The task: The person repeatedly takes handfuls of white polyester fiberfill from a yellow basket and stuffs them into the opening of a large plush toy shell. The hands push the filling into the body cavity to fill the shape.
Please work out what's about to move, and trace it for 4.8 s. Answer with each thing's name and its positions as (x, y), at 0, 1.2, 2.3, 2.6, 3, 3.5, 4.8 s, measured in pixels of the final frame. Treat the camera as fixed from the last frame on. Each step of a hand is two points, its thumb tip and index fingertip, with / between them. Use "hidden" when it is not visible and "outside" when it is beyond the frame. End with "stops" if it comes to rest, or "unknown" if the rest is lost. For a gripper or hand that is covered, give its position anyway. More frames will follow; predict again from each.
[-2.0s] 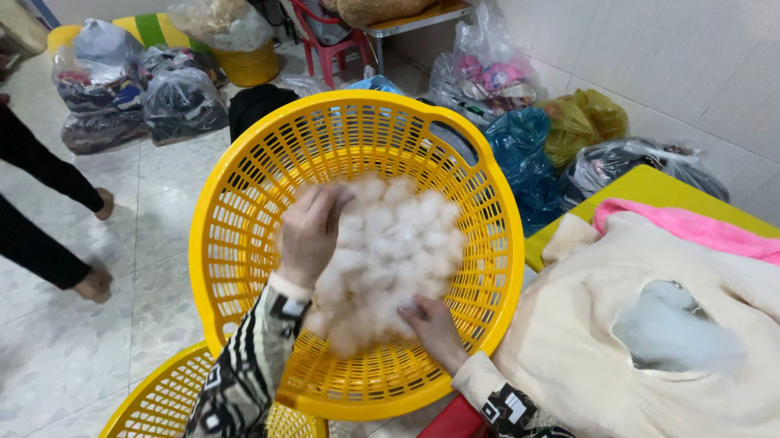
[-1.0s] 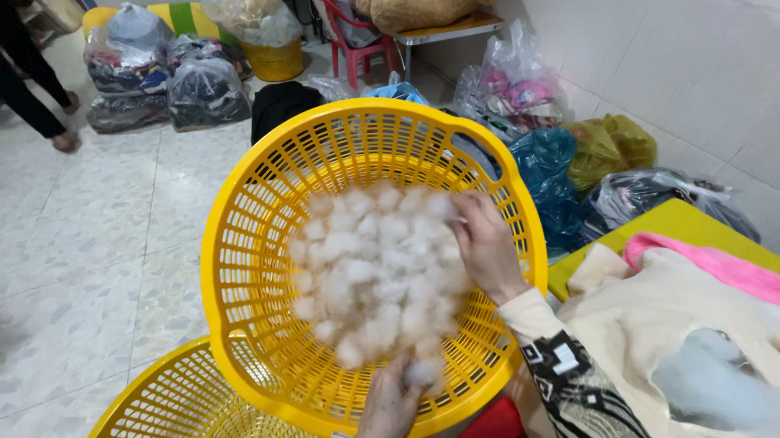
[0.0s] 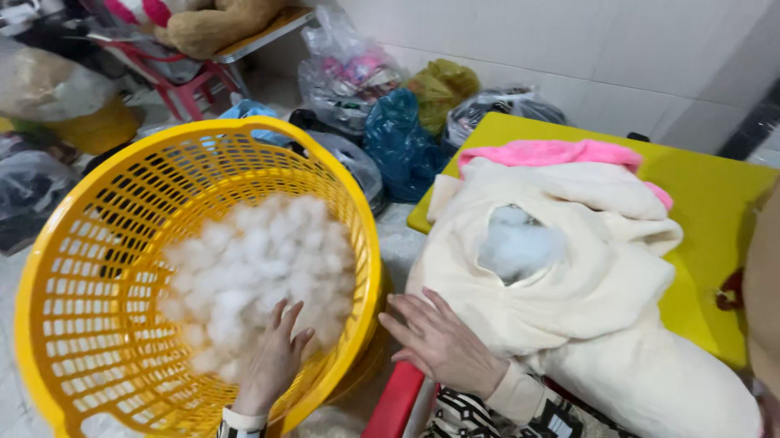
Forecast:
clump of white fiberfill: (524, 247) (528, 255) (502, 232) (479, 228) (262, 237) (242, 348) (255, 351)
cream and pink plush toy shell: (555, 270) (553, 268) (548, 269) (543, 270) (550, 270) (515, 250) (515, 250)
left hand: (312, 330)/(299, 300) (518, 265)/(529, 258) (501, 240)/(511, 213) (479, 228)/(483, 202) (272, 238)/(259, 218) (253, 354)/(209, 319) (201, 361)/(201, 353)
right hand: (397, 359)/(387, 314) (527, 296)/(594, 236) (500, 274)/(562, 212) (525, 266)/(534, 212) (525, 270)/(523, 210) (251, 348)/(234, 305) (258, 351)/(249, 346)

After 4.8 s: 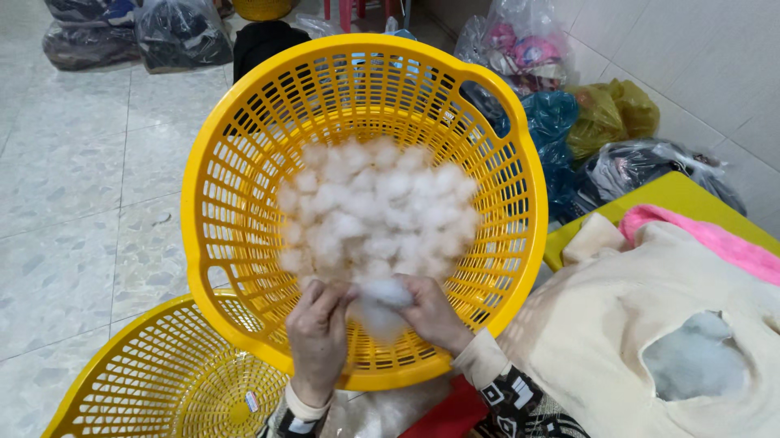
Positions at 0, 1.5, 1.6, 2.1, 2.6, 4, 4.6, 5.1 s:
clump of white fiberfill: (381, 304) (395, 305) (388, 298) (409, 289) (427, 297) (436, 336) (414, 310) (417, 298)
left hand: (346, 293)/(350, 286) (400, 307)/(384, 289) (388, 306)/(374, 289) (422, 320)/(376, 271) (369, 205)/(373, 164) (422, 331)/(428, 310) (396, 298)/(408, 278) (345, 211)/(323, 155)
right hand: (384, 305)/(374, 295) (459, 243)/(450, 191) (436, 259)/(447, 213) (414, 304)/(407, 290) (422, 297)/(423, 287) (493, 235)/(504, 224) (411, 313)/(401, 303) (423, 295)/(414, 289)

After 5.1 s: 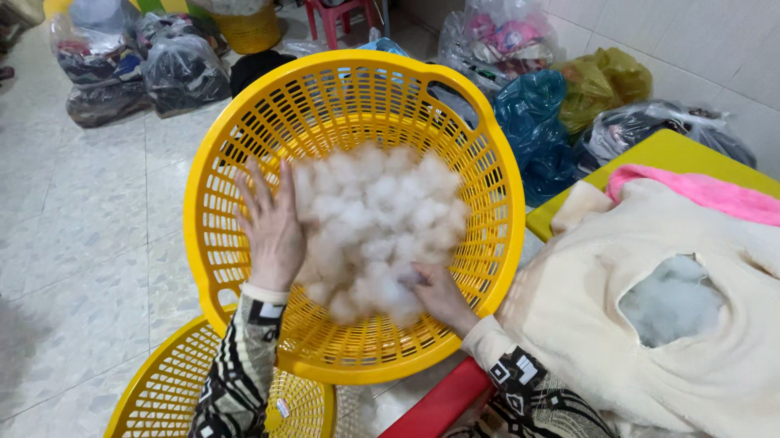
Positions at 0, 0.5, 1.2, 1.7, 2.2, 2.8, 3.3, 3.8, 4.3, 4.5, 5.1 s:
clump of white fiberfill: (400, 290) (404, 291) (384, 306) (392, 307) (402, 296) (406, 306) (393, 309) hidden hidden hidden hidden
cream and pink plush toy shell: (658, 310) (658, 310) (658, 310) (658, 310) (658, 310) (658, 310) (658, 310) (658, 310) (658, 310) (658, 310) (681, 337)
left hand: (312, 217)/(283, 168) (405, 295)/(408, 290) (370, 294)/(382, 284) (377, 298)/(382, 284) (276, 190)/(269, 136) (398, 305)/(399, 296) (394, 314)/(385, 297) (352, 308)/(338, 262) (428, 332)/(425, 299) (433, 325)/(435, 305) (641, 353)/(618, 286)
right hand: (404, 287)/(396, 282) (418, 264)/(403, 260) (401, 270)/(401, 224) (387, 298)/(387, 294) (394, 301)/(397, 290) (429, 248)/(411, 244) (427, 273)/(415, 234) (435, 316)/(437, 299) (534, 359)/(537, 328) (692, 378)/(739, 354) (655, 324)/(717, 278)

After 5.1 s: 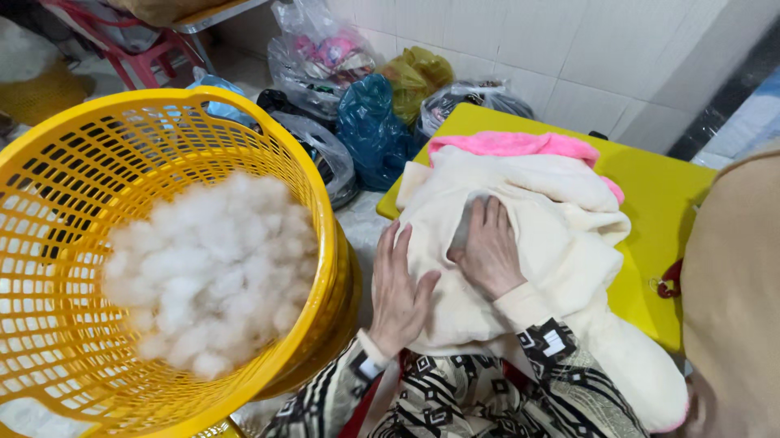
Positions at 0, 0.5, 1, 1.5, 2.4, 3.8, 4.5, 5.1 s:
clump of white fiberfill: (473, 221) (506, 233) (507, 238) (472, 236) (223, 266) (263, 312) (227, 322) (264, 295)
cream and pink plush toy shell: (512, 253) (509, 248) (502, 254) (505, 260) (445, 222) stops
left hand: (434, 273)/(403, 227) (474, 259)/(443, 211) (507, 272)/(513, 230) (448, 235)/(455, 205) (223, 284)/(192, 242) (238, 332)/(237, 307) (176, 316)/(176, 301) (200, 314)/(136, 266)
right hand: (456, 248)/(476, 197) (529, 220)/(544, 163) (526, 231)/(550, 188) (488, 273)/(550, 209) (238, 264)/(233, 257) (196, 224)/(185, 187) (233, 314)/(227, 305) (248, 288)/(241, 276)

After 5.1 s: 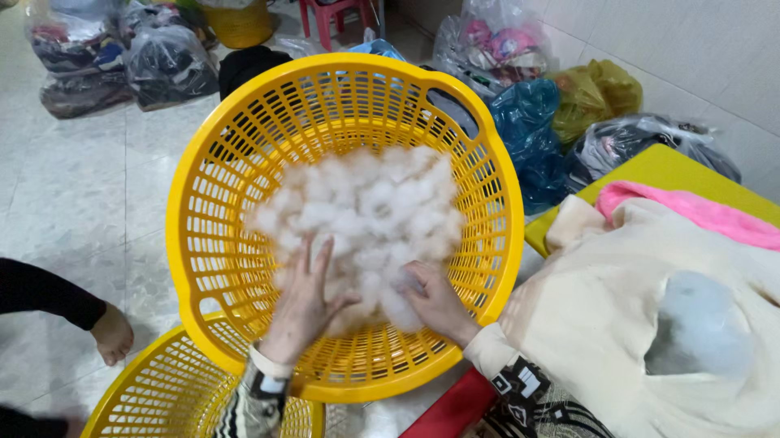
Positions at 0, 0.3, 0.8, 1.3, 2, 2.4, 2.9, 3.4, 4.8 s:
clump of white fiberfill: (405, 296) (411, 311) (402, 330) (362, 295) (411, 302) (403, 296) (398, 323) (386, 316) hidden
left hand: (357, 299)/(323, 232) (414, 326)/(380, 266) (407, 323)/(412, 317) (367, 304)/(339, 272) (248, 250)/(248, 227) (406, 315)/(383, 260) (396, 333)/(391, 307) (380, 306)/(374, 307) (441, 383)/(428, 335)
right hand: (402, 288)/(397, 273) (408, 307)/(395, 304) (467, 253)/(466, 241) (381, 310)/(382, 247) (408, 302)/(398, 298) (414, 295)/(406, 276) (467, 206)/(485, 174) (398, 310)/(398, 313) (478, 244)/(489, 196)

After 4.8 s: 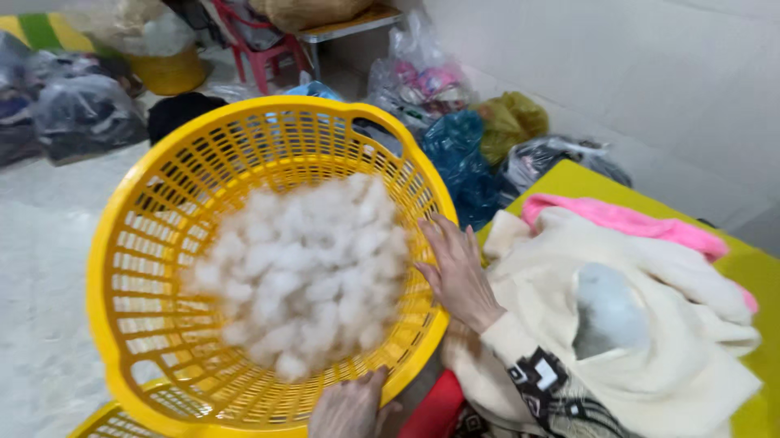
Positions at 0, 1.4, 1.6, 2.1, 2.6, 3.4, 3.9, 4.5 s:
clump of white fiberfill: (609, 307) (618, 344) (613, 331) (618, 325) (609, 331) (502, 264) (319, 296) (318, 340)
cream and pink plush toy shell: (615, 316) (610, 340) (604, 341) (598, 336) (587, 339) (596, 337) (597, 311) (597, 311)
left hand: (403, 401)/(386, 355) (588, 342)/(632, 283) (584, 311)/(604, 300) (635, 370)/(605, 298) (593, 342)/(617, 328) (496, 247)/(502, 238) (307, 326)/(304, 280) (286, 366)/(301, 325)
right hand: (421, 259)/(424, 214) (633, 379)/(634, 365) (612, 374)/(658, 343) (631, 382)/(708, 333) (586, 362)/(668, 317) (588, 376)/(660, 318) (341, 320)/(346, 252) (344, 320)/(345, 314)

